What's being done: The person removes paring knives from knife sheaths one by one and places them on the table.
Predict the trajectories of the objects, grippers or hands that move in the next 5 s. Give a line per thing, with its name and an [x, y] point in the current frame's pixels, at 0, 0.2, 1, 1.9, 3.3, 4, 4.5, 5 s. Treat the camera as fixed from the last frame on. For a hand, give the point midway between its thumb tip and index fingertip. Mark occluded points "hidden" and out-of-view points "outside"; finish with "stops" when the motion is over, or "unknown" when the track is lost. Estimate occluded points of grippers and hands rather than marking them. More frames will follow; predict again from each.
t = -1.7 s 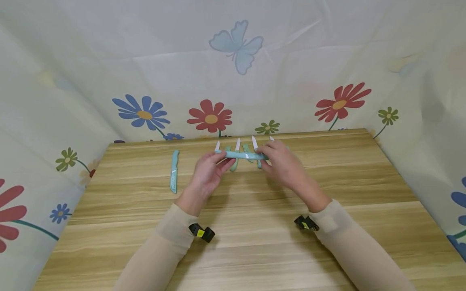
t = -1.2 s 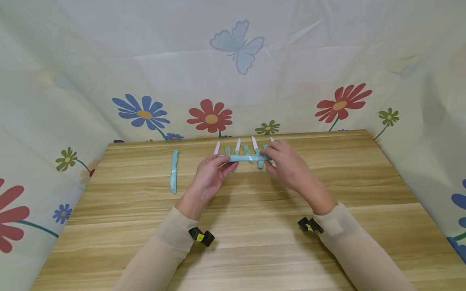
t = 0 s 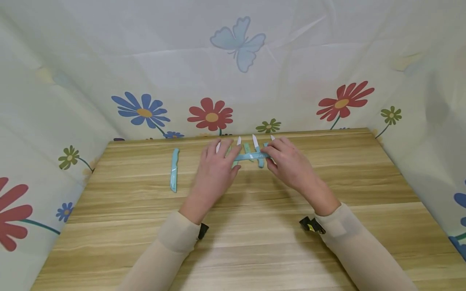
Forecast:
blue knife sheath: [261, 155] [259, 156] [256, 158] [252, 160] [253, 160] [255, 158] stops

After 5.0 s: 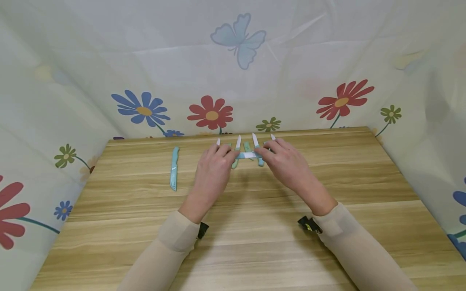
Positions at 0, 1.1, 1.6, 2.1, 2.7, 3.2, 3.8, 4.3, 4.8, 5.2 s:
blue-handled paring knife: [240, 155] [238, 155] [238, 153] [237, 153] [236, 153] [235, 153] [238, 156] [247, 162] [259, 175] [265, 180]
blue knife sheath: [258, 154] [262, 153] [263, 152] [263, 151] [266, 149] [271, 148] [280, 152] [287, 157] [291, 168] [287, 174]
left hand: [231, 156] [229, 155] [228, 154] [227, 153] [226, 153] [225, 153] [228, 157] [237, 164] [250, 180] [255, 185]
right hand: [254, 154] [256, 153] [258, 152] [258, 152] [262, 150] [268, 149] [276, 152] [282, 157] [283, 168] [279, 175]

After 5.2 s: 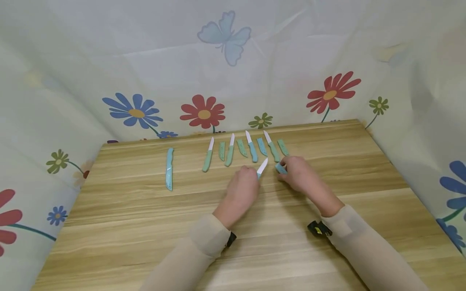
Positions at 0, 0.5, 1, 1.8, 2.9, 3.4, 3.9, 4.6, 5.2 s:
blue knife sheath: [280, 169] [275, 172] [274, 172] [273, 173] [276, 181] hidden hidden hidden [276, 178]
left hand: [250, 181] [254, 181] [257, 182] [258, 183] [253, 175] [242, 167] [228, 165] [195, 159] [174, 153]
right hand: [273, 170] [269, 177] [268, 177] [267, 177] [266, 167] [260, 164] [251, 165] [237, 169] [224, 172]

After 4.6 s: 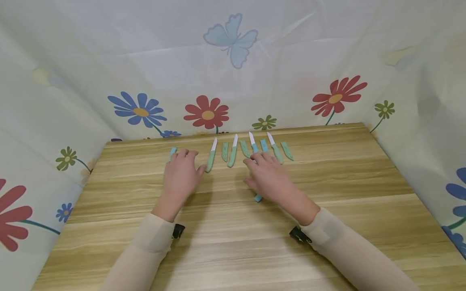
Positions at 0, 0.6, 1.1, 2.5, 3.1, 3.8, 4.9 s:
blue-handled paring knife: [173, 151] [173, 151] [173, 151] [175, 164] [179, 166] [179, 166] [183, 159]
blue knife sheath: [172, 180] [172, 180] [172, 179] [178, 178] [186, 178] [185, 176] [194, 169]
left hand: [198, 160] [177, 153] [171, 145] [168, 152] [171, 157] [171, 158] [178, 147]
right hand: [240, 170] [227, 173] [219, 174] [204, 178] [193, 184] [191, 183] [197, 177]

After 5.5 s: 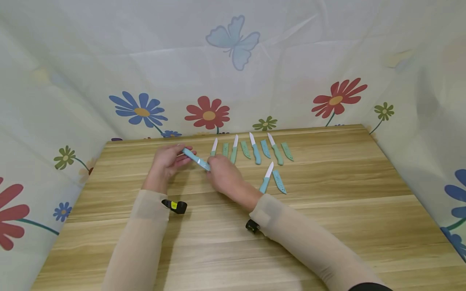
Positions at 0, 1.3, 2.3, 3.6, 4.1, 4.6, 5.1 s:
blue-handled paring knife: [195, 158] [220, 156] [238, 157] [243, 154] stops
blue knife sheath: [205, 165] [234, 160] [252, 159] stops
left hand: [183, 145] [201, 146] [217, 149] [223, 150] [231, 151] [234, 155] [234, 155]
right hand: [206, 170] [233, 161] [250, 158] [257, 153] [255, 153] [254, 154] [252, 155]

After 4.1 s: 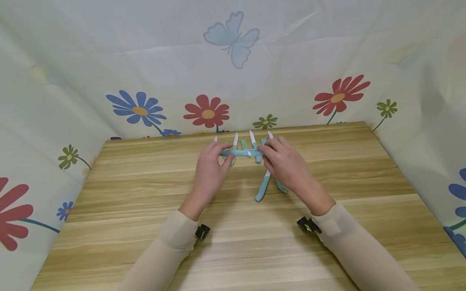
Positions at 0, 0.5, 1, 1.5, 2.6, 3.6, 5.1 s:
blue-handled paring knife: [241, 153] [243, 154] [242, 156] [243, 157] [243, 159] [243, 163] [241, 163]
blue knife sheath: [256, 153] [254, 154] [254, 156] [254, 157] [250, 159] [252, 163] [253, 163]
left hand: [230, 151] [233, 154] [233, 154] [233, 155] [234, 156] [234, 164] [232, 163]
right hand: [255, 152] [254, 153] [252, 155] [250, 155] [247, 157] [247, 162] [248, 162]

